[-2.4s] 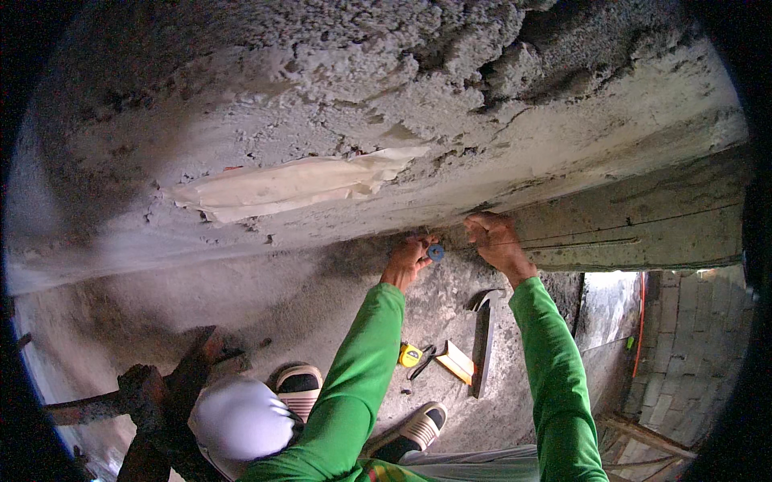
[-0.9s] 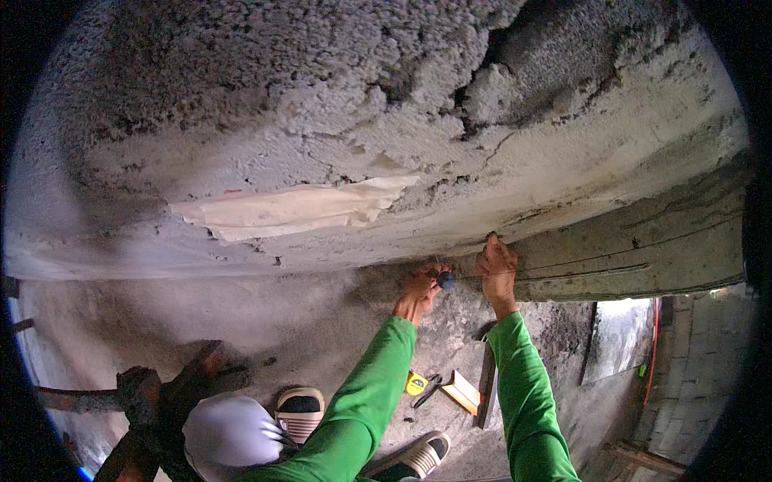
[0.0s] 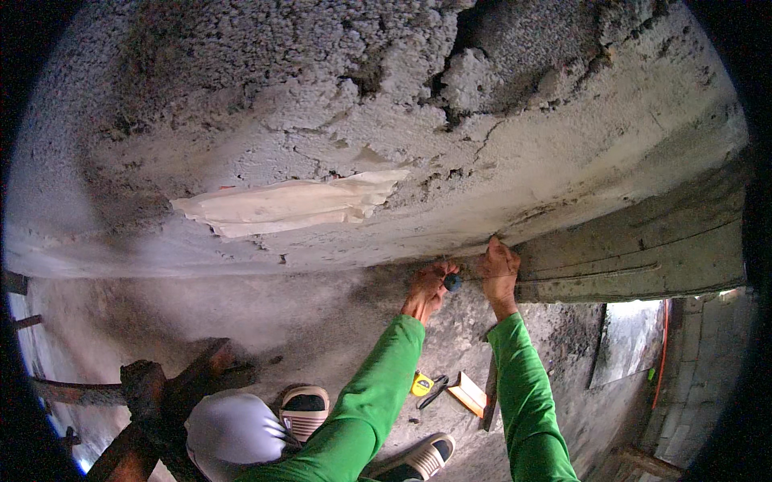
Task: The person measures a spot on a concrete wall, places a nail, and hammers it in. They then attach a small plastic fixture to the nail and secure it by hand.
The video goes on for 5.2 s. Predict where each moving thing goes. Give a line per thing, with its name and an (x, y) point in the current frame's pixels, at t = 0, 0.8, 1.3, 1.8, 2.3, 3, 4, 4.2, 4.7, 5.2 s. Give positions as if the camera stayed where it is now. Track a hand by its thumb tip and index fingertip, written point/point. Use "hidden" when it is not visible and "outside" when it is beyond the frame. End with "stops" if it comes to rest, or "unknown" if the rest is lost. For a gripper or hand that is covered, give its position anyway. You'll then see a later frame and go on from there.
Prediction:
small blue spool: (452, 282) (449, 280) (450, 281) (450, 280) (449, 280) (443, 282) (482, 306) (489, 296) hidden hidden
left hand: (443, 263)/(449, 267) (451, 278)/(451, 269) (440, 265)/(446, 267) (441, 262)/(446, 265) (442, 260)/(447, 262) (442, 263)/(443, 264) (435, 260)/(441, 263) (431, 268)/(435, 272) (384, 332)/(385, 329) (440, 269)/(435, 260)
right hand: (491, 240)/(489, 257) (476, 262)/(475, 249) (525, 256)/(512, 246) (520, 253)/(512, 238) (513, 271)/(506, 258) (449, 311)/(458, 297) (501, 292)/(494, 295) (511, 291)/(504, 295) (521, 285)/(525, 283) (473, 261)/(473, 258)

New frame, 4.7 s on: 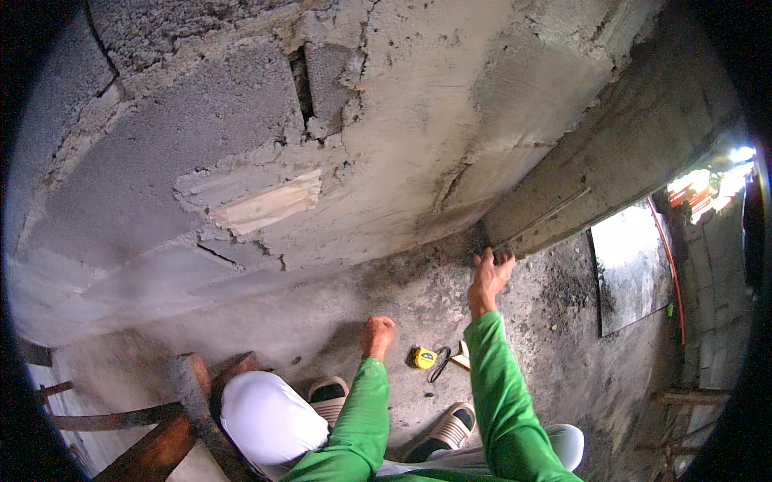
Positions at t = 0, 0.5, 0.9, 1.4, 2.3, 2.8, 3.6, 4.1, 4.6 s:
left hand: (388, 325)/(389, 323) (419, 256)/(415, 251) (422, 259)/(421, 257) (424, 254)/(423, 249) (427, 253)/(429, 257) (407, 274)/(409, 268) (423, 255)/(426, 249) (429, 260)/(435, 263) (414, 266)/(410, 274)
right hand: (490, 250)/(494, 248) (440, 240)/(441, 238) (428, 254)/(425, 247) (436, 246)/(440, 245) (444, 247)/(447, 245) (443, 243)/(444, 242) (438, 251)/(439, 249) stops

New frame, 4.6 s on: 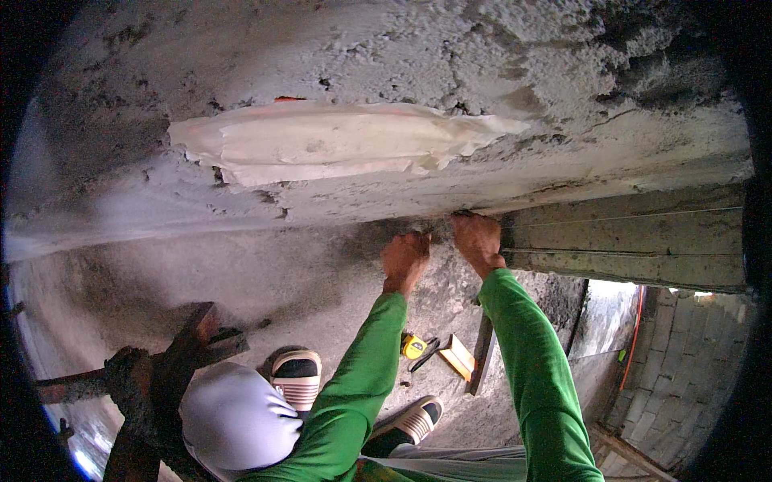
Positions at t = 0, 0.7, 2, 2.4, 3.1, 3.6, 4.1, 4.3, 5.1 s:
thin nylon string line: (579, 221) hidden (599, 131) (585, 109) (638, 105) (624, 122) (610, 150) (579, 120) (287, 9)
left hand: (428, 238)/(418, 244) (409, 237)/(396, 238) (386, 250)/(382, 255) (384, 238)/(383, 237) (563, 195)/(565, 168) (538, 181)/(537, 171) (541, 204)/(542, 184) (551, 255)/(541, 232) (469, 208)/(454, 198)
right hand: (459, 225)/(459, 223) (430, 247)/(427, 238) (562, 214)/(548, 193) (549, 201)/(542, 187) (556, 204)/(546, 195) (568, 230)/(558, 223) (563, 240)/(531, 229) (514, 244)/(492, 233) (427, 221)/(424, 212)

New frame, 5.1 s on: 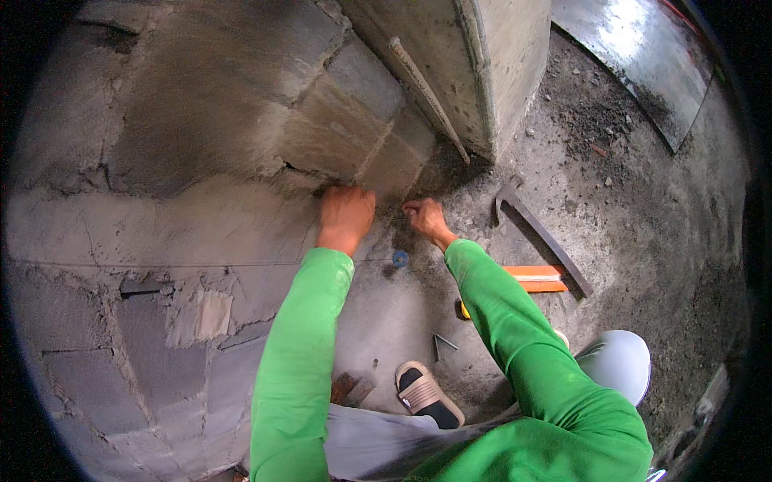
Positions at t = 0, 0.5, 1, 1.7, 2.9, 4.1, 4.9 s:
thin nylon string line: (205, 265) (227, 246) (223, 260) (220, 262) (229, 236) (229, 230) (221, 232)
left hand: (368, 203)/(360, 206) (374, 216)/(371, 216) (373, 221)/(371, 222) (378, 222)/(376, 223) (382, 216)/(377, 221) (379, 220)/(377, 223) (378, 224)/(375, 224)

